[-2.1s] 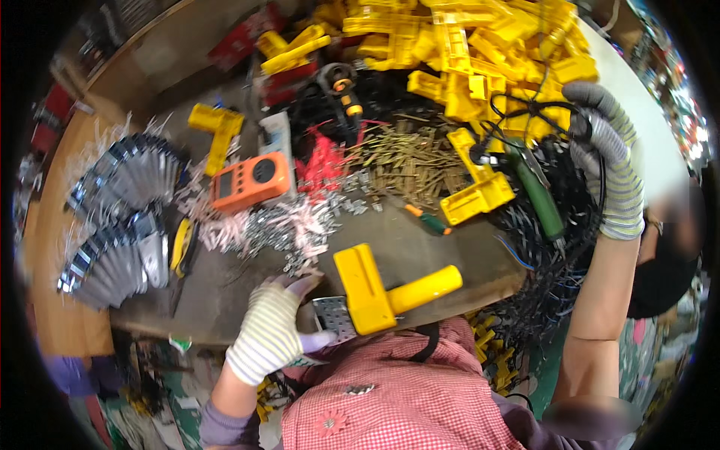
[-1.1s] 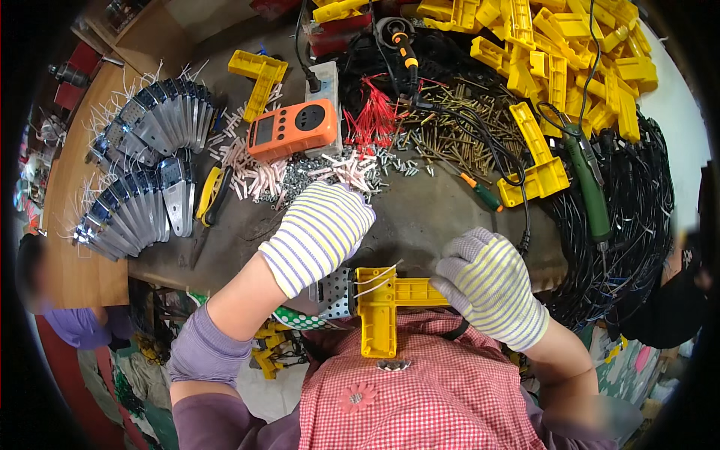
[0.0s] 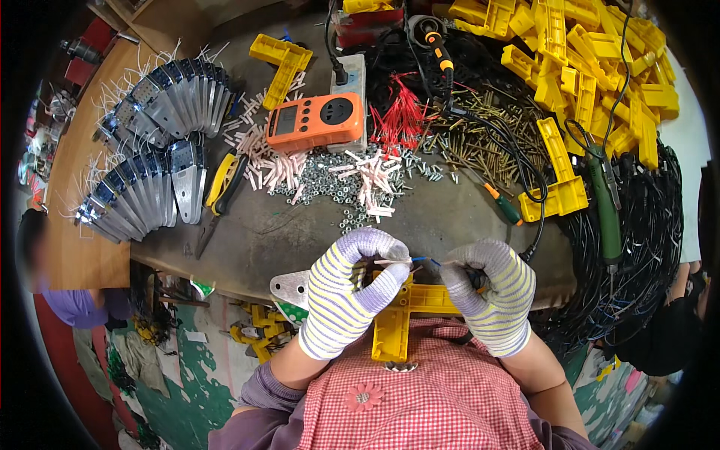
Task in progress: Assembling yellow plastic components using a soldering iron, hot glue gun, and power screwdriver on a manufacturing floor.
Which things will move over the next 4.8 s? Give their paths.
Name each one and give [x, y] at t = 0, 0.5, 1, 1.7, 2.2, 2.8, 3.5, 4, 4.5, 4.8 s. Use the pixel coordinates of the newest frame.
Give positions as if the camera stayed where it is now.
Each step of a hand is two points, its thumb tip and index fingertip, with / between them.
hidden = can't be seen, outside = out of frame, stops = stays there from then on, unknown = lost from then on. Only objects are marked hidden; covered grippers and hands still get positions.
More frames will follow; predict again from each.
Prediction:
small white insulating sleeve: [391, 261] [422, 285] [452, 279] [461, 331] hidden hidden hidden hidden hidden hidden
small white insulating sleeve: hidden hidden hidden [392, 274] [412, 284] [437, 295] hidden hidden hidden hidden
left hand: [401, 267]/[396, 253] [415, 299]/[412, 290] [369, 235]/[367, 228] [395, 278]/[393, 263] [419, 293]/[416, 279] [426, 301]/[427, 287] [394, 281]/[404, 236] [396, 140]/[383, 131] [398, 149]/[385, 136] [396, 176]/[389, 171]
right hand: [444, 270]/[454, 262] [449, 293]/[456, 265] [464, 284]/[464, 270] [444, 286]/[441, 276] [439, 289]/[440, 279] [456, 299]/[458, 254] [441, 290]/[438, 278] [483, 237]/[473, 228] [474, 240]/[465, 231] [482, 248]/[479, 231]

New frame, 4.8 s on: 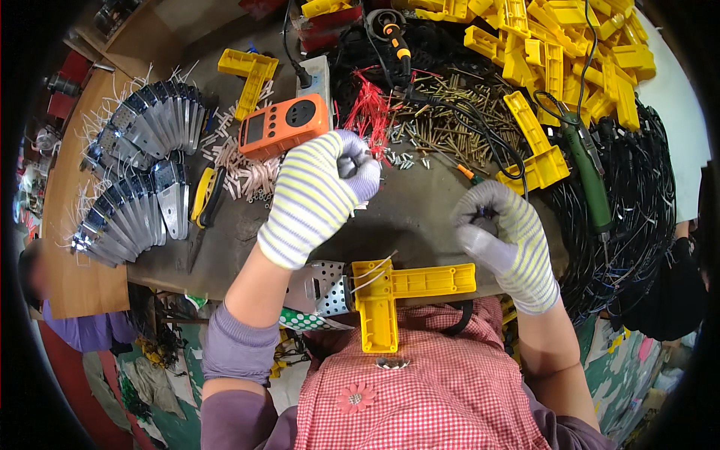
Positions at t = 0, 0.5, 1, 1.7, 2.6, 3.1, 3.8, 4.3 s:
yellow plastic housing with metal heating plate: [375, 287] [375, 287] [375, 287] [380, 294] [382, 298] [385, 286] [378, 317] [382, 318]
black power cord: [519, 163] [511, 155] [506, 154] [489, 160] [489, 169] [485, 170] [477, 175] [479, 175]
indicator light with red leads: hidden [374, 196] [344, 266] [384, 296] [380, 286] [381, 299] hidden hidden
left hand: [367, 169]/[359, 164] [375, 173]/[367, 170] [348, 273]/[337, 268] [379, 302]/[373, 294] [378, 291]/[369, 282] [386, 303]/[378, 294] [379, 300]/[369, 294] [382, 298]/[377, 291]
right hand: [457, 228]/[453, 211] [412, 165]/[413, 164] [412, 273]/[407, 257] [404, 281]/[403, 270] [408, 293]/[409, 279] [406, 290]/[411, 280] [404, 306]/[404, 293] [409, 293]/[400, 282]

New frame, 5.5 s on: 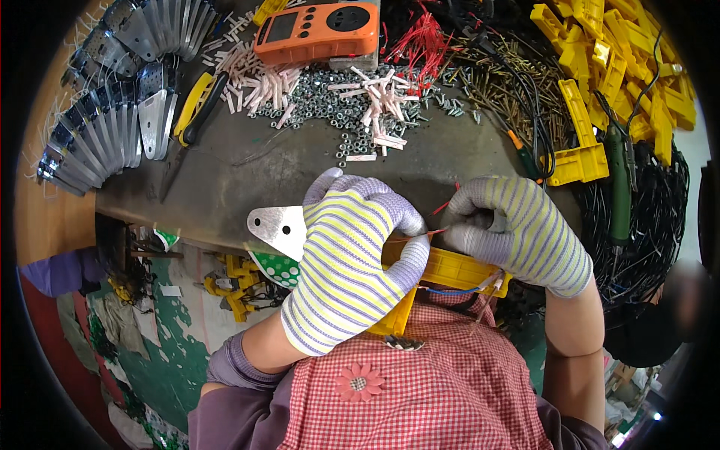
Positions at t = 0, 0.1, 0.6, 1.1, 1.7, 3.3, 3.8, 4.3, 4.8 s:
yellow plastic housing with metal heating plate: [422, 265] [419, 265] [401, 261] stops
black power cord: [547, 146] [547, 146] [547, 146] [546, 152] [546, 148] [533, 224] stops
indicator light with red leads: [433, 233] [431, 232] [430, 235] [429, 237] hidden [378, 257] stops
black and orange soldering iron: outside outside outside outside outside [576, 25] [521, 126] [518, 128] [561, 128]
thin solder wire: hidden hidden hidden hidden hidden [411, 218] [397, 226] [384, 204] [310, 197]
left hand: [413, 244]/[409, 231] [418, 242]/[412, 226] [425, 242]/[425, 233] [413, 247]/[417, 232] [420, 256]/[420, 243] [336, 226]/[365, 207] [340, 227]/[367, 213] [328, 210]/[336, 190] unknown
right hand: [456, 236]/[456, 223] [452, 231]/[452, 220] [467, 303]/[476, 275] [451, 252]/[459, 240] [461, 246]/[473, 240] [607, 32]/[613, 14] [547, 63]/[533, 65] [544, 62]/[531, 65] [588, 72]/[573, 69]

